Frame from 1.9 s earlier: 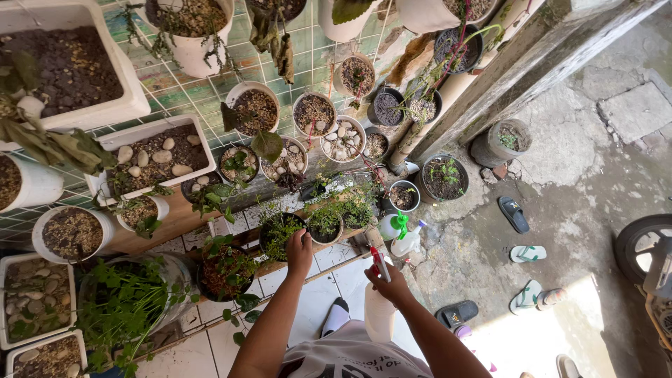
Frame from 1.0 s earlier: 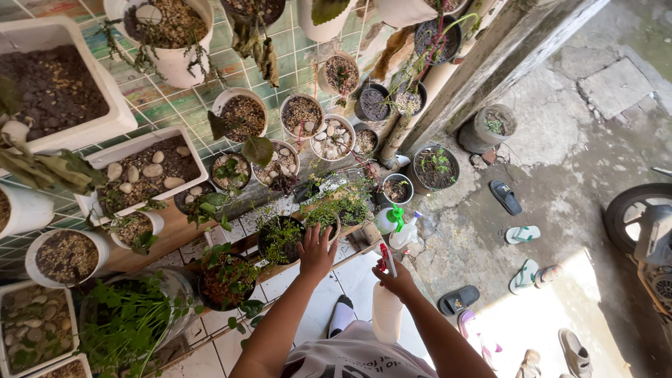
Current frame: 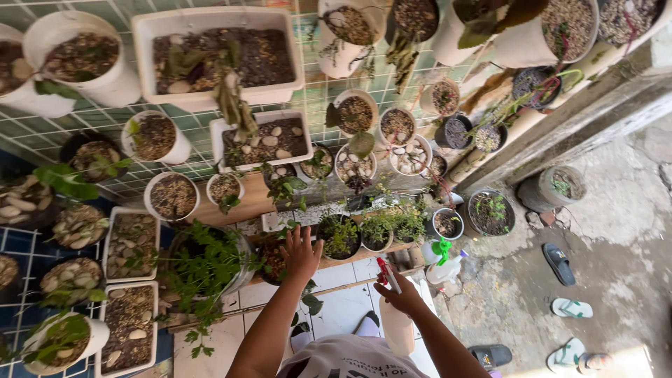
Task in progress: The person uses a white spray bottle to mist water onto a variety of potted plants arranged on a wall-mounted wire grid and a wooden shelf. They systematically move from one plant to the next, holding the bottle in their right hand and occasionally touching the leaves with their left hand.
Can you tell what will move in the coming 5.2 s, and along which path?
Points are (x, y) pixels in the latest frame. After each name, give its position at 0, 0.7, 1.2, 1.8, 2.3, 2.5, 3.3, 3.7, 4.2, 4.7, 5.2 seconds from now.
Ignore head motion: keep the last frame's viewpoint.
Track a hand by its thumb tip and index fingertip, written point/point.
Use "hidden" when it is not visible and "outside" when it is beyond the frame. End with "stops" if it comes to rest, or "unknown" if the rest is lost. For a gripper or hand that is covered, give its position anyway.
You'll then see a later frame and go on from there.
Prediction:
white spray bottle with red nozzle: (395, 310) (339, 299) (323, 292) (355, 279) (371, 267) (373, 263) (374, 247) (373, 248) (372, 248) (377, 253) (394, 234)
left hand: (321, 242)/(308, 228) (243, 172)/(256, 168) (234, 176)/(255, 170) (254, 188)/(259, 186) (297, 182)/(308, 187) (297, 181)/(312, 186) (294, 171)/(313, 171) (295, 172)/(313, 172) (293, 174)/(313, 173) (295, 175)/(308, 174) (315, 156)/(312, 146)
right hand: (376, 285)/(379, 279) (329, 276)/(335, 260) (310, 268)/(318, 268) (345, 260)/(351, 245) (358, 249)/(362, 233) (360, 245)/(363, 231) (357, 231)/(359, 223) (358, 232)/(360, 222) (358, 233)/(360, 223) (364, 239)/(365, 231) (387, 222)/(388, 212)

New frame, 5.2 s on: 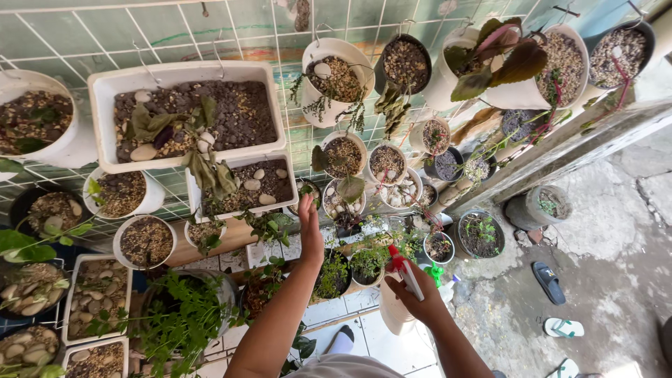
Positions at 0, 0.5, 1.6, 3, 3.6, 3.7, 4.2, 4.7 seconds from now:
white spray bottle with red nozzle: (397, 295) (402, 296) (402, 288) (397, 289) (396, 290) (396, 292) (399, 292) (402, 313)
left hand: (311, 209)/(306, 194) (318, 195)/(327, 185) (320, 198)/(330, 188) (321, 197)/(332, 188) (318, 198)/(330, 189) (317, 198)/(330, 189) (313, 202)/(325, 193) (306, 227)/(316, 221)
right hand: (389, 282)/(390, 269) (396, 282)/(396, 272) (396, 271)/(401, 270) (389, 273)/(391, 268) (389, 275)/(389, 266) (389, 273)/(392, 271) (388, 277)/(389, 263) (385, 284)/(389, 283)

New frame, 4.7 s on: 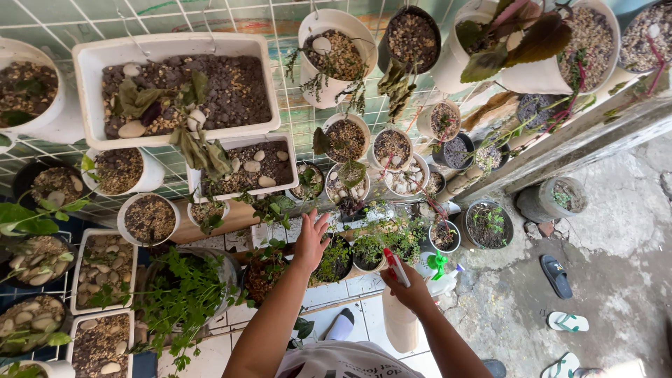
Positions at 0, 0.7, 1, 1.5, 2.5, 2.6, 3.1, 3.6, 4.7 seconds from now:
white spray bottle with red nozzle: (398, 305) (347, 332) (312, 338) (263, 338) (206, 374) outside outside outside outside
left hand: (303, 215)/(315, 209) (268, 256)/(275, 247) (280, 295)/(282, 276) (273, 366)/(258, 306) (216, 373)/(212, 338) outside/(207, 347) outside/(209, 362) outside/(210, 364) (217, 374)/(220, 343)
right hand: (382, 275)/(386, 274) (326, 308)/(333, 298) (294, 310)/(303, 304) (242, 331)/(252, 311) (287, 327)/(286, 320) (287, 324)/(287, 315) (276, 353)/(294, 315) (266, 346)/(264, 345) (287, 316)/(311, 312)

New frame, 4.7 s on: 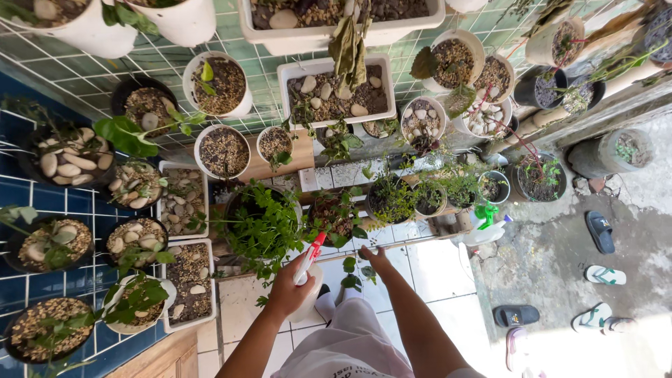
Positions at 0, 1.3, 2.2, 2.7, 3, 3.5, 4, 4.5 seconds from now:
white spray bottle with red nozzle: (306, 281) (309, 267) (307, 269) (311, 267) (322, 261) (333, 267) (314, 275) (306, 277)
trailing vine with round dark green leaves: (357, 269) (357, 214) (361, 212) stops
left hand: (314, 277)/(315, 250) (329, 246)/(327, 238) (335, 242)/(329, 236) (334, 238)/(329, 228) (332, 242)/(333, 236) (350, 250)/(352, 235) (339, 243)/(339, 240) (329, 244)/(325, 239)
right hand: (357, 241)/(374, 242) (393, 194)/(364, 201) (394, 188)/(368, 199) (394, 189)/(366, 200) (394, 190)/(366, 202) (397, 188)/(368, 199) stops

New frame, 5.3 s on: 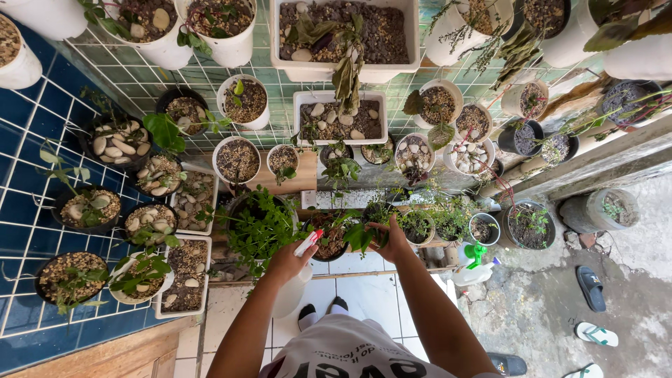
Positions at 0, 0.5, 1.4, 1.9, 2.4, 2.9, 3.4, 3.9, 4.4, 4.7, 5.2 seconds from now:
white spray bottle with red nozzle: (295, 276) (297, 279) (313, 265) (335, 241) (347, 244) (337, 236) (262, 240) (200, 244) (189, 221) (203, 195) (261, 178)
trailing vine with round dark green leaves: (360, 234) (360, 235) (353, 238) (340, 282) (340, 282) (340, 282) (340, 282) (340, 282) hidden hidden hidden
left hand: (316, 248)/(310, 251) (319, 245)/(313, 252) (328, 240)/(325, 233) (345, 223)/(336, 210) (366, 263)/(345, 198) (279, 231)/(273, 204) (170, 228)/(171, 206) (82, 234)/(78, 210) (90, 210)/(82, 186) (100, 163)/(92, 139) (172, 66)/(144, 35)
right hand: (395, 215)/(369, 223) (395, 215)/(369, 223) (388, 212)/(367, 222) (324, 262)/(345, 205) (339, 225)/(351, 196) (335, 196)/(337, 178) (250, 205)/(253, 193) (191, 200)/(198, 184) (177, 175)/(186, 149) (186, 140)/(192, 125) (250, 126)/(255, 115)

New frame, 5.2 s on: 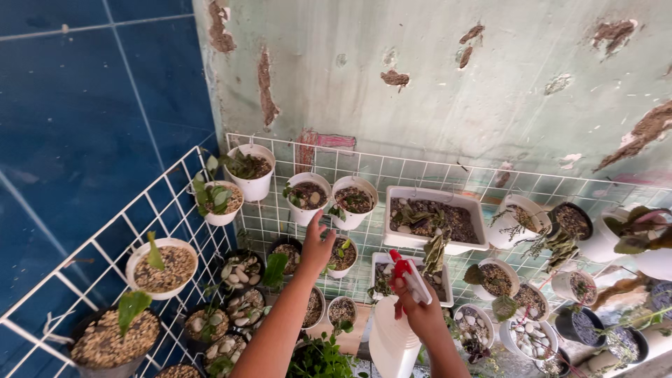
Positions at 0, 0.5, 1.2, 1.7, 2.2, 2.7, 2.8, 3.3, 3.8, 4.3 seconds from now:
white spray bottle with red nozzle: (395, 321) (394, 323) (369, 331) (356, 329) (340, 335) (307, 323) (304, 322) (306, 327) (324, 355) (346, 373)
left hand: (334, 231)/(322, 211) (328, 215)/(332, 208) (293, 229)/(301, 222) (267, 240)/(276, 230) (246, 249)/(255, 235) (199, 273)/(207, 256) (195, 276)/(204, 258) (199, 276)/(208, 259) (243, 300)/(250, 285) (239, 334)/(244, 321)
right hand: (397, 280)/(394, 273) (399, 286)/(396, 283) (363, 290)/(366, 285) (348, 289)/(353, 282) (330, 296)/(331, 286) (294, 283)/(296, 273) (289, 283)/(293, 275) (291, 285)/(295, 279) (304, 316)/(303, 308) (320, 334)/(323, 317)

